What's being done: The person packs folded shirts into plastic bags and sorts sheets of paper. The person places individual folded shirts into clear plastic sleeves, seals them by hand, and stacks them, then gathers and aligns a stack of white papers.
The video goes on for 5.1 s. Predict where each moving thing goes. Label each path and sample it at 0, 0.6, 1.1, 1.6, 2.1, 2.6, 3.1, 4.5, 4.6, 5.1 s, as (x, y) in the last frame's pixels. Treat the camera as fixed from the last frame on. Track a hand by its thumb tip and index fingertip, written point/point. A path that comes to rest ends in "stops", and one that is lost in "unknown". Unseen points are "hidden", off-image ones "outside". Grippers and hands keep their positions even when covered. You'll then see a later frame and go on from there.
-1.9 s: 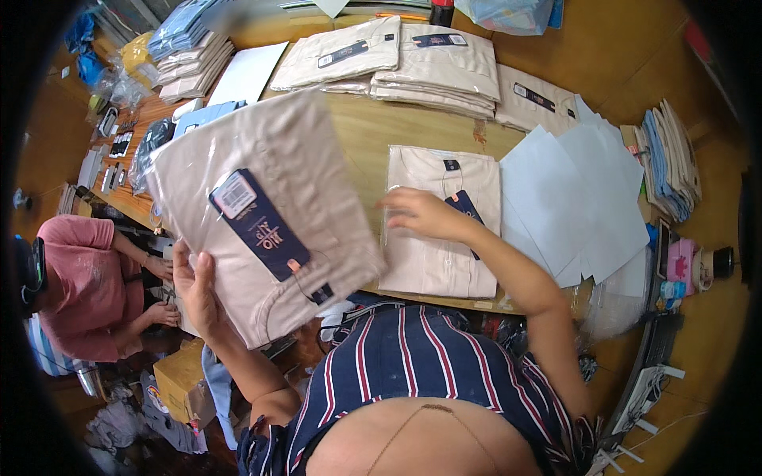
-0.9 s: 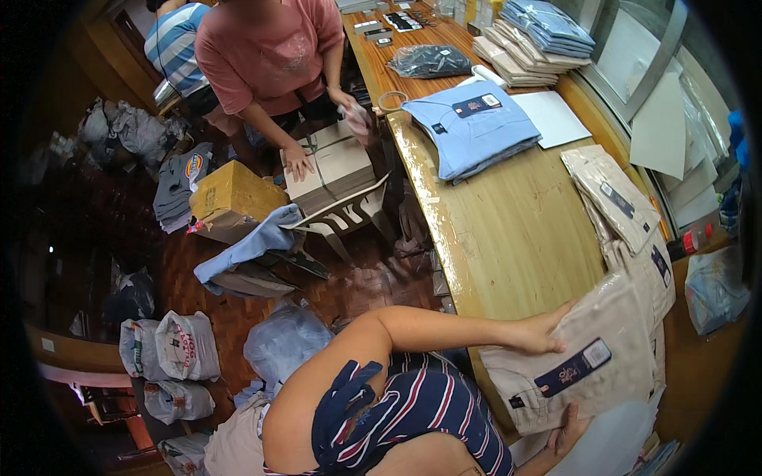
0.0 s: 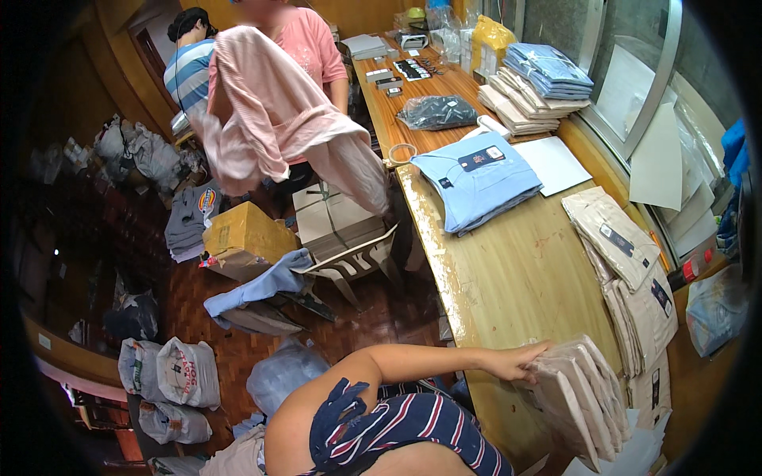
bagged beige shirt: (560, 411) (563, 408) (565, 406) (565, 406) (568, 405) (568, 408) (530, 387) (539, 388) (540, 386) (547, 377)
stack of bagged beige shirts: (580, 401) (581, 399) (581, 396) (581, 397) (584, 396) (586, 401) (527, 390) (539, 388) (540, 386) (546, 377)
left hand: (530, 379)/(560, 351) (532, 384)/(558, 349) (535, 382)/(559, 349) (535, 379)/(558, 351) (535, 378)/(558, 351) (534, 377)/(555, 352) (524, 360)/(518, 342) (567, 353)/(557, 350) stops
right hand: (569, 404)/(582, 396) (568, 403)/(582, 394) (562, 412)/(577, 403) (561, 414)/(576, 405) (560, 417)/(576, 407) (558, 431)/(575, 420) (545, 415)/(551, 406) (573, 360)/(564, 371) stops

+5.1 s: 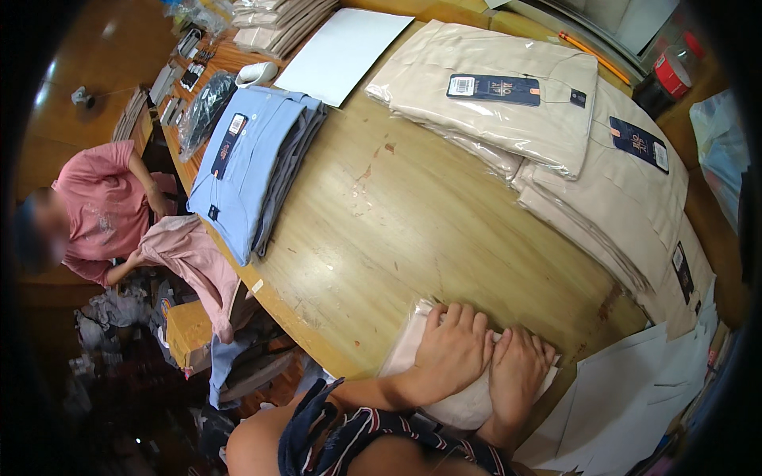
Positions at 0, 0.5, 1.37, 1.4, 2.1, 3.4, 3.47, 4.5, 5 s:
bagged beige shirt: (467, 375) (458, 389) (445, 389) (445, 389) (316, 267) (330, 36) stops
stack of bagged beige shirts: (467, 375) (458, 389) (444, 392) (444, 392) (321, 270) (333, 43) stops
bagged beige shirt: (488, 90) (488, 90) (488, 90) (488, 90) (488, 90) (537, 17) outside (629, 170) (638, 190)
left hand: (489, 333)/(477, 328) (492, 324)/(481, 316) (392, 330)/(391, 287) (373, 339)/(375, 304) (262, 242)/(264, 196) (373, 88)/(390, 77) (387, 117)/(403, 109) (447, 102)/(465, 105) (463, 161)/(470, 170)
right hand: (508, 333)/(508, 342) (507, 325)/(508, 332) (528, 418)/(535, 393) (520, 424)/(525, 398) (402, 337)/(441, 283) (581, 20)/(581, 4) outside (582, 247)/(586, 250) (607, 209)/(607, 216)

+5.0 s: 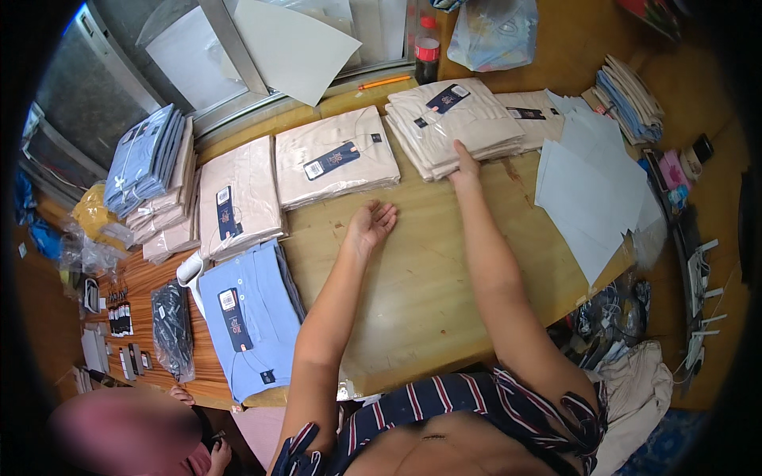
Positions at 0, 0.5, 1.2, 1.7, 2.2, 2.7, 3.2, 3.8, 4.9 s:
bagged beige shirt: (455, 115) (492, 254) (504, 277) hidden hidden hidden hidden hidden hidden
stack of bagged beige shirts: (455, 129) (488, 258) (498, 249) (460, 190) (428, 130) (435, 127) stops
left hand: (371, 200)/(379, 202) (459, 229)/(447, 232) (443, 288)/(436, 270) (426, 208)/(437, 201) (407, 128)/(414, 132) (295, 215)/(298, 217) (231, 214)/(242, 231) (311, 173)/(317, 178) (391, 157)/(393, 151)
right hand: (453, 141)/(458, 145) (526, 286)/(515, 275) (523, 277)/(535, 241) (453, 161)/(445, 133) (563, 216)/(561, 187) (571, 272)/(569, 255) (564, 286)/(560, 276) (565, 281)/(562, 270) (567, 283)/(565, 271)

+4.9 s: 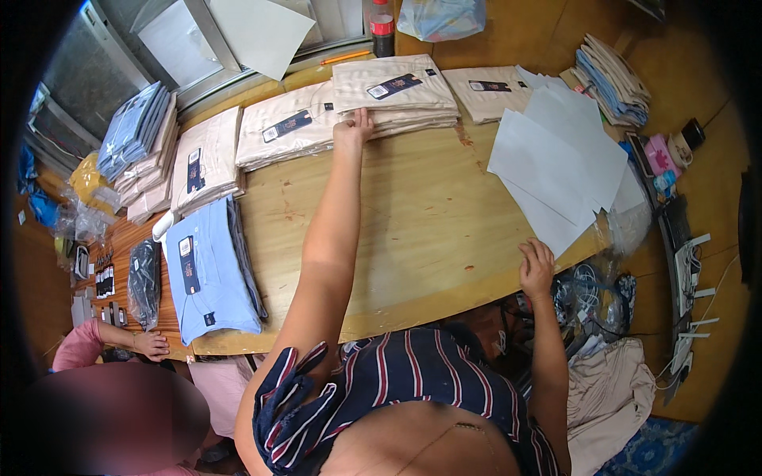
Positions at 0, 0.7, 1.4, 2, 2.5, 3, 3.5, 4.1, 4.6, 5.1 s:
stack of white paper sheets: (556, 164) (556, 164) (556, 164) (556, 164) (531, 167) (532, 164) (532, 182) (509, 224) (509, 212) (506, 214)
left hand: (347, 124)/(352, 119) (353, 122)/(359, 123) (464, 118)/(466, 121) (485, 202)/(474, 197) (463, 156)/(466, 157) (493, 144)/(484, 149) (502, 152)/(481, 145) (471, 205)/(444, 184) (490, 163)/(482, 142) (485, 204)/(470, 195)
right hand: (527, 260)/(525, 247) (526, 261)/(524, 246) (523, 264)/(521, 248) (616, 175)/(626, 175) (566, 177)/(572, 161) (573, 129)/(581, 138) (575, 189)/(572, 193) (576, 181)/(569, 171) (567, 243)/(572, 235) (540, 232)/(545, 216)

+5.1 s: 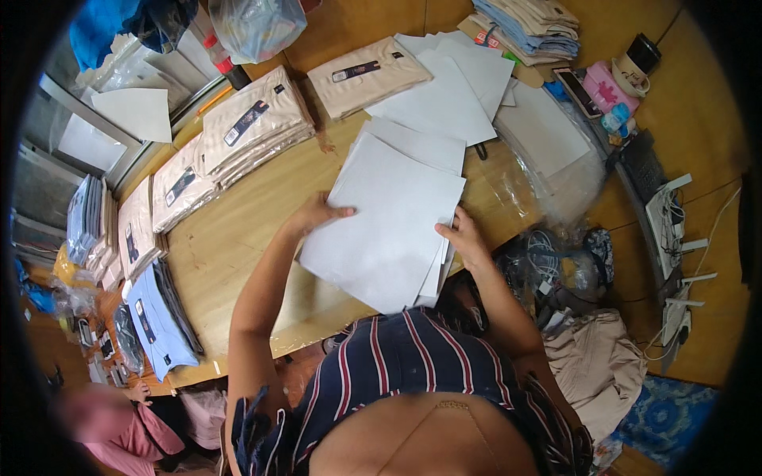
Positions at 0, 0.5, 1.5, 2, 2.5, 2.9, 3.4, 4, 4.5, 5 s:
stack of white paper sheets: (383, 217) (336, 159) (344, 195) (319, 218) (348, 214) (363, 245) (390, 233) (388, 238) (390, 225) (385, 241)
white paper sheets: (446, 95) (446, 95) (446, 95) (446, 95) (446, 95) (443, 103) (447, 94) (517, 47) (393, 220) (383, 244)
white paper sheet: hidden hidden hidden hidden hidden hidden hidden hidden (474, 67) (467, 50)
left hand: (354, 213)/(348, 202) (310, 239)/(294, 216) (318, 208)/(253, 194) (237, 213)/(224, 192) (287, 208)/(277, 193) (302, 239)/(297, 236) (334, 231)/(322, 224) (329, 244)/(315, 227) (344, 241)/(332, 236) (338, 254)/(322, 243)
right hand: (435, 224)/(446, 202) (424, 195)/(450, 139) (419, 206)/(425, 186) (403, 212)/(413, 178) (403, 203)/(409, 162) (482, 117)/(493, 113) (427, 166)/(421, 156) (539, 38)/(573, 39) (454, 234)/(457, 238) (473, 63)/(481, 62)

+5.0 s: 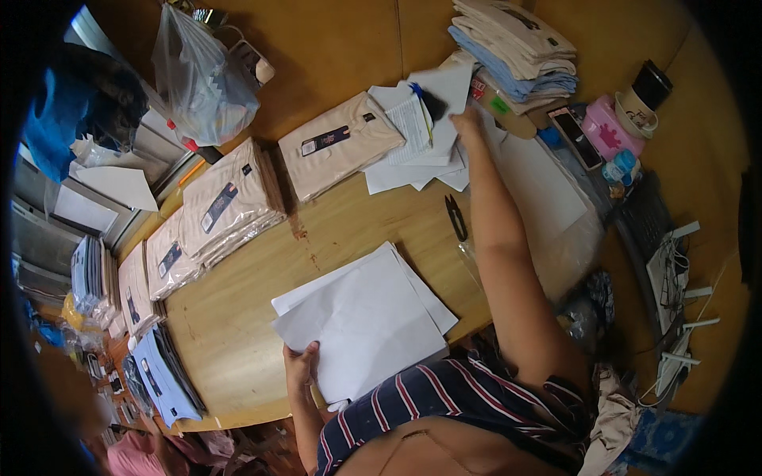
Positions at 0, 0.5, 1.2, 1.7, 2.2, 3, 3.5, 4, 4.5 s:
stack of white paper sheets: (363, 324) (365, 318) (358, 321) (359, 323) (362, 324) (321, 321) (339, 303) (368, 330) (353, 298)
white paper sheet: (438, 101) (360, 298) (361, 322) (356, 324) (356, 324) (318, 321) (336, 304) hidden hidden
white paper sheet: hidden (443, 141) (443, 141) (443, 141) (443, 141) (443, 141) (412, 137) (392, 189) (361, 299)
small black object: (433, 106) (433, 106) (393, 91) (568, 130) stops
clear packet of tag fasteners: (407, 125) (407, 125) (407, 125) (407, 125) (405, 129) (485, 127) (548, 188) stops
left hand: (317, 342)/(302, 330) (266, 331)/(295, 320) (309, 342)/(294, 326) (310, 339)/(291, 322) (312, 340)/(294, 324) (278, 346)/(248, 335) (291, 324)/(268, 306) (296, 318)/(294, 306) (293, 330)/(267, 310)
right hand: (447, 114)/(456, 110) (384, 246)/(371, 232) (400, 96)/(409, 100) (585, 126)/(594, 130) (416, 132)/(430, 130) (491, 133)/(496, 113) (439, 121)/(450, 121) (418, 149)/(408, 114) (427, 290)/(432, 257)

